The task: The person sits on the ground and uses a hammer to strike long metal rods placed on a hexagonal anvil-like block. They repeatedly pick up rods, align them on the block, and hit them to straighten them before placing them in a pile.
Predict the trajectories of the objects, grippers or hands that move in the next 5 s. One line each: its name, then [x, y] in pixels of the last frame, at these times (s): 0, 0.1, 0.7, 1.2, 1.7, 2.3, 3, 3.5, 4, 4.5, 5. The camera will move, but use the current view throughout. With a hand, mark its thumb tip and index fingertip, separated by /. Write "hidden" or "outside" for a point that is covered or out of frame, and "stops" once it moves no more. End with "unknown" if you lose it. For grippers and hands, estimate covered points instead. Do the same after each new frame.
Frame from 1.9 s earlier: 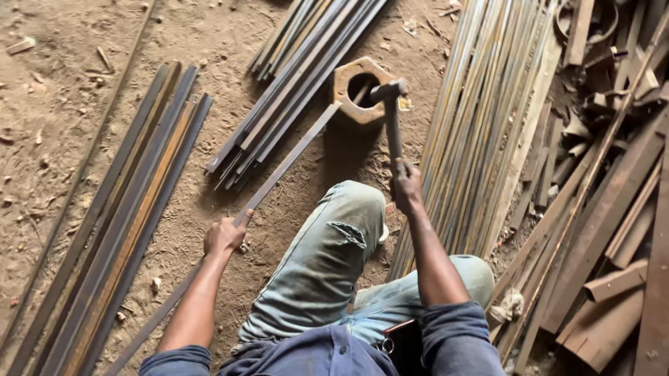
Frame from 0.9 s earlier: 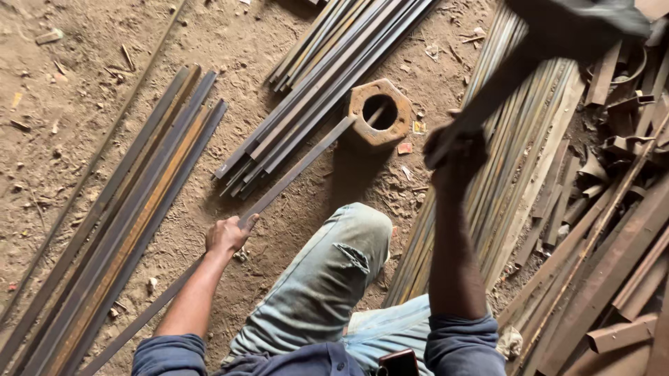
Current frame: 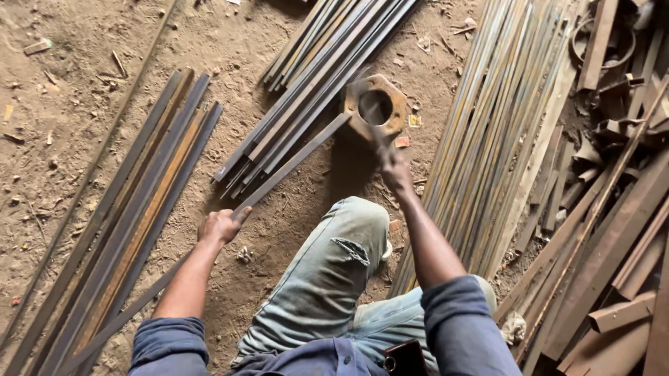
hammer: [374, 131] [377, 128] [407, 138] [520, 62] [575, 71] [424, 86] [362, 135] [374, 148] [376, 147] [380, 145] [426, 138]
rusty angle iron bar: [232, 216] [232, 219] [228, 225] [240, 232] [255, 233] [252, 234] [251, 213] [301, 152] [370, 96] [401, 100] [504, 96]
left hand: [248, 209]/[233, 223] [249, 210]/[233, 220] [246, 218]/[232, 228] [250, 224]/[239, 245] [264, 225]/[254, 248] [262, 220]/[251, 245] [252, 212]/[242, 234] [306, 155]/[294, 164] [309, 183]/[299, 170] [347, 173]/[361, 165] [516, 155]/[536, 110]
right hand: [387, 141]/[382, 149] [385, 148]/[381, 161] [406, 162]/[397, 174] [483, 116]/[464, 107] [477, 114]/[461, 94] [405, 137]/[400, 140] [368, 168]/[373, 165] [375, 171]/[373, 178] [376, 170]/[374, 180] [380, 169]/[376, 178] [481, 158]/[502, 159]

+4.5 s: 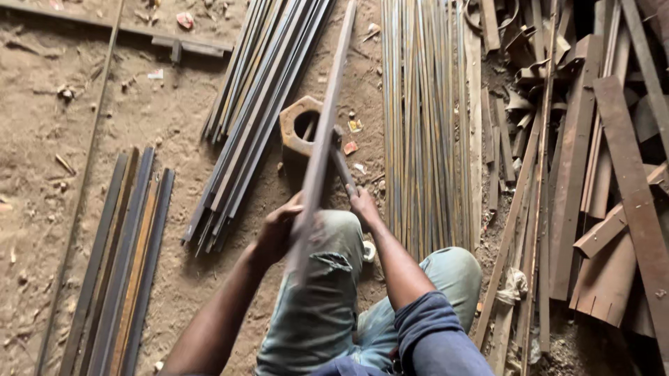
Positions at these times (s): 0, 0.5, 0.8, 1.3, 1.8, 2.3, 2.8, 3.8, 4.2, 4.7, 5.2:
hammer: [341, 165] [341, 157] [340, 157] [343, 160] [352, 161] [432, 69] [363, 132] [376, 175] [377, 178] [367, 175] [364, 177]
rusty angle iron bar: [326, 125] [394, 97] [395, 95] [393, 90] [319, 116] [316, 128] [302, 153] [296, 157] [296, 157] [297, 161] [297, 167]
left hand: [300, 209]/[315, 196] [400, 152]/[417, 101] [397, 144]/[417, 91] [389, 130]/[410, 109] [303, 198]/[299, 189] [286, 216]/[277, 223] [272, 247]/[268, 253] [222, 133]/[245, 128] [261, 133]/[268, 136] [288, 193]/[276, 192] [286, 106]/[282, 86]
right hand: [349, 188]/[350, 196] [398, 157]/[413, 152] [387, 141]/[399, 135] [366, 150]/[381, 150] [361, 181]/[362, 196] [390, 131]/[384, 129] [372, 166]/[371, 170] [377, 179]/[385, 175] [370, 180]/[388, 179] [358, 180]/[367, 175] [365, 180]/[370, 180]

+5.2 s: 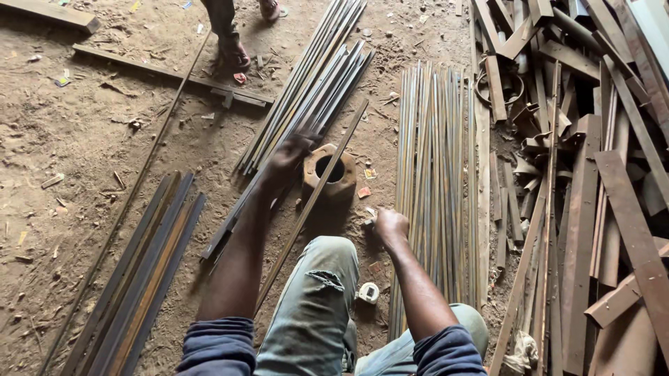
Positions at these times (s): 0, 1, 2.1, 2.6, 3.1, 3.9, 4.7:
hammer: [376, 219] [391, 187] [398, 192] [399, 195] [417, 202] [377, 183] [373, 187]
rusty angle iron bar: [310, 204] [298, 213] [298, 209] [303, 211] [260, 274] [190, 347] [189, 330]
left hand: [304, 149]/[303, 131] [275, 272]/[273, 259] [273, 276]/[271, 269] [290, 266]/[281, 251] [267, 279]/[260, 290] [195, 359]/outside [195, 351]/[193, 375]
right hand: [377, 223]/[382, 222] [385, 219]/[392, 214] [403, 211]/[406, 217] [404, 217]/[412, 221] [423, 222]/[429, 230] [382, 204]/[387, 207] [374, 200]/[367, 207]

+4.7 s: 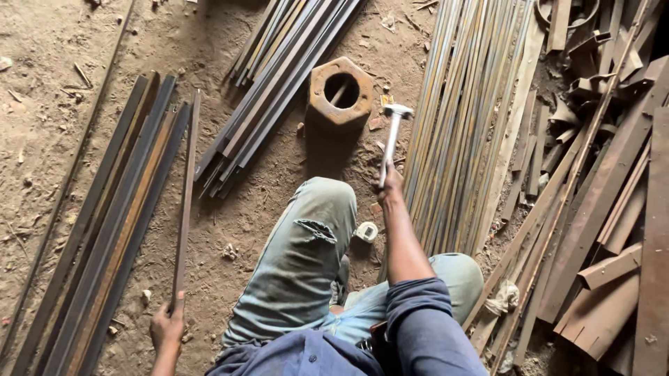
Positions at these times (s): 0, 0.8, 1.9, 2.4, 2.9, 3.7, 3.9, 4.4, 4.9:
hammer: [391, 144] [409, 175] [406, 170] [421, 174] [419, 170] [403, 153] [401, 147] [406, 149] [413, 158]
rusty angle iron bar: [180, 266] [135, 255] [126, 168] stops
grey angle iron bar: hidden hidden hidden hidden hidden [261, 90] [265, 88] [276, 78] [261, 65]
left hand: [185, 285]/[181, 305] [136, 265]/[127, 270] [193, 152]/[180, 142] [263, 351]/[270, 331] outside/[330, 343] [219, 164]/[205, 151] [218, 156]/[209, 143] [217, 159]/[209, 149] [202, 155]/[192, 138]
right hand: [389, 159]/[380, 165] [437, 170]/[434, 182] [443, 175]/[441, 191] [446, 176]/[448, 187] [433, 170]/[447, 170] [426, 153]/[442, 161] [428, 151]/[448, 154] [423, 157]/[445, 159] [424, 160]/[440, 166]

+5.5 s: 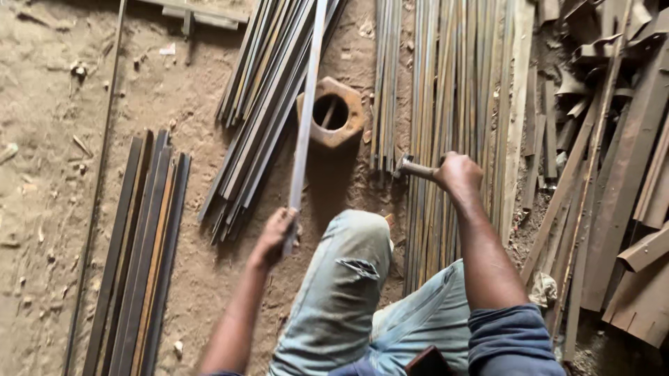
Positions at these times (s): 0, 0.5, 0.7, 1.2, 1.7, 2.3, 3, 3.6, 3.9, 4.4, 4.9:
hammer: [422, 171] [432, 179] [444, 185] [454, 205] stops
grey angle iron bar: [308, 99] [315, 92] [320, 88] [315, 61] stops
few thin metal rods: hidden hidden hidden hidden hidden hidden [394, 68] [399, 86] stops
left hand: [296, 210]/[296, 216] [289, 209]/[278, 205] [294, 194]/[276, 165] [363, 142]/[352, 101] [358, 138]/[345, 109] [354, 135]/[341, 109] [355, 128]/[343, 104] [354, 122]/[342, 99] stops
right hand: [434, 172]/[447, 173] [446, 188]/[450, 183] [464, 206]/[467, 197] [424, 147]/[443, 132] [383, 135]/[402, 134] [361, 140]/[379, 134] [374, 142]/[384, 135] [397, 172]/[412, 160] [356, 151]/[383, 136] [361, 160]/[385, 144] [356, 151]/[384, 145]

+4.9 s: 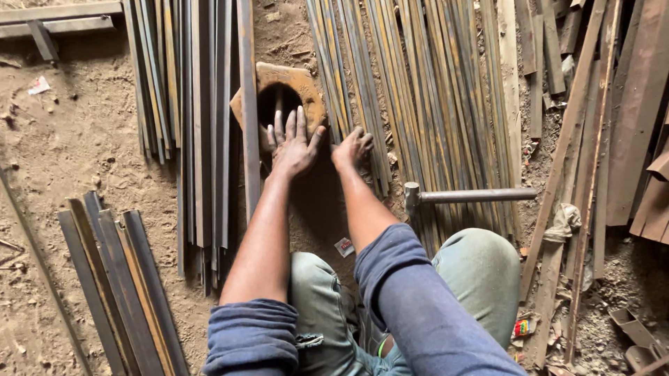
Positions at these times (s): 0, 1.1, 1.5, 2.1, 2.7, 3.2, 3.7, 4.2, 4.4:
bundle of thin metal rods: [329, 73] [367, 57] [418, 37] [352, 58] [306, 48] [303, 46] [329, 51] [337, 68] [331, 63]
left hand: [322, 129]/[298, 107] [321, 128]/[299, 105] [317, 128]/[296, 107] [312, 122]/[296, 99] [328, 149]/[296, 143] [324, 152]/[300, 142] [345, 155]/[325, 134] [364, 160]/[339, 132] [365, 176]/[355, 146]
right hand: [335, 146]/[362, 128] [375, 131]/[380, 117] [426, 108]/[436, 101] [357, 146]/[363, 151] [326, 149]/[312, 154] [322, 152]/[314, 157] [331, 180]/[325, 175] [369, 170]/[371, 158] [446, 159]/[440, 142]

